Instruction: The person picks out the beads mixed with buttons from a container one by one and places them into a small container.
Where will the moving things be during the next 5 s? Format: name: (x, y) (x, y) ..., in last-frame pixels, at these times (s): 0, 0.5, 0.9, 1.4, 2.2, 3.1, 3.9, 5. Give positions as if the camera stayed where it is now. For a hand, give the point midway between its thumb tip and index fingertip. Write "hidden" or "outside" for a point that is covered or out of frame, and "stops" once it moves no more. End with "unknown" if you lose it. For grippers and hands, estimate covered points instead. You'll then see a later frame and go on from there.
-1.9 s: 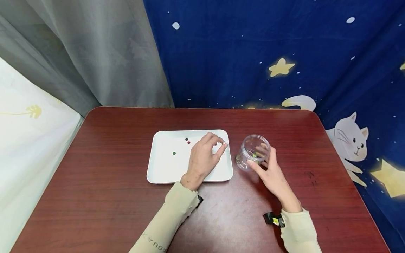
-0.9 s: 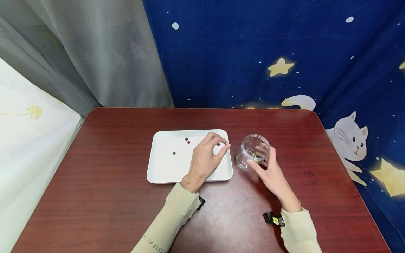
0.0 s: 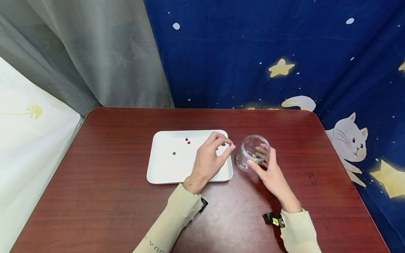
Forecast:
small dark bead: (232, 144) (238, 148) (240, 148) (241, 148) (243, 148) (246, 150) (247, 150) hidden
left hand: (230, 146) (235, 150) (237, 149) (238, 149) (241, 149) (244, 151) stops

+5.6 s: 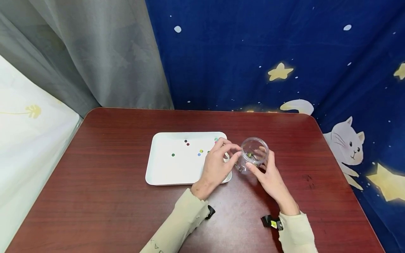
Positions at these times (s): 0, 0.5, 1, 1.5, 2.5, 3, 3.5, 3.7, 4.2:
left hand: (237, 152) (232, 150) (226, 151) (220, 149) (215, 149) (214, 149) stops

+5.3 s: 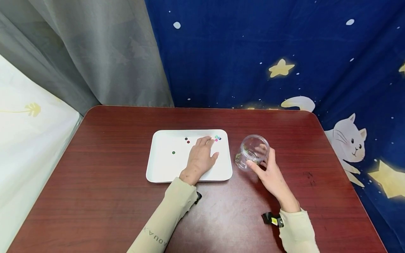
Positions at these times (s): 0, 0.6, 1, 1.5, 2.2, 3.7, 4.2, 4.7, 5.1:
light green translucent bead: (216, 137) (216, 137) hidden hidden hidden (216, 144) (219, 141) (223, 139) (227, 138)
left hand: (212, 147) (213, 144) (217, 144) (215, 144) (212, 143) (212, 145) (214, 142) (219, 140) (224, 140)

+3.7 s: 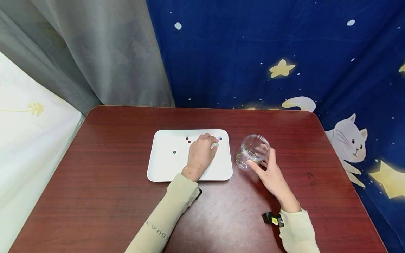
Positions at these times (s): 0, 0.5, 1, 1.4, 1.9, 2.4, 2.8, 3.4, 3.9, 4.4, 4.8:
light green translucent bead: (217, 144) (219, 141) (223, 139) (227, 138) (234, 138) (238, 141) (241, 141) (246, 143) (249, 144) hidden hidden
left hand: (213, 145) (215, 142) (220, 140) (224, 139) (231, 139) (235, 142) (238, 143) (243, 144) stops

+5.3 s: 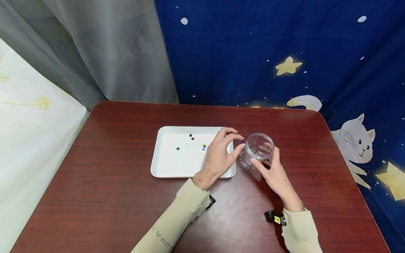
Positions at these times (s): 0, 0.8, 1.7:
left hand: (240, 142) (219, 143) (194, 147)

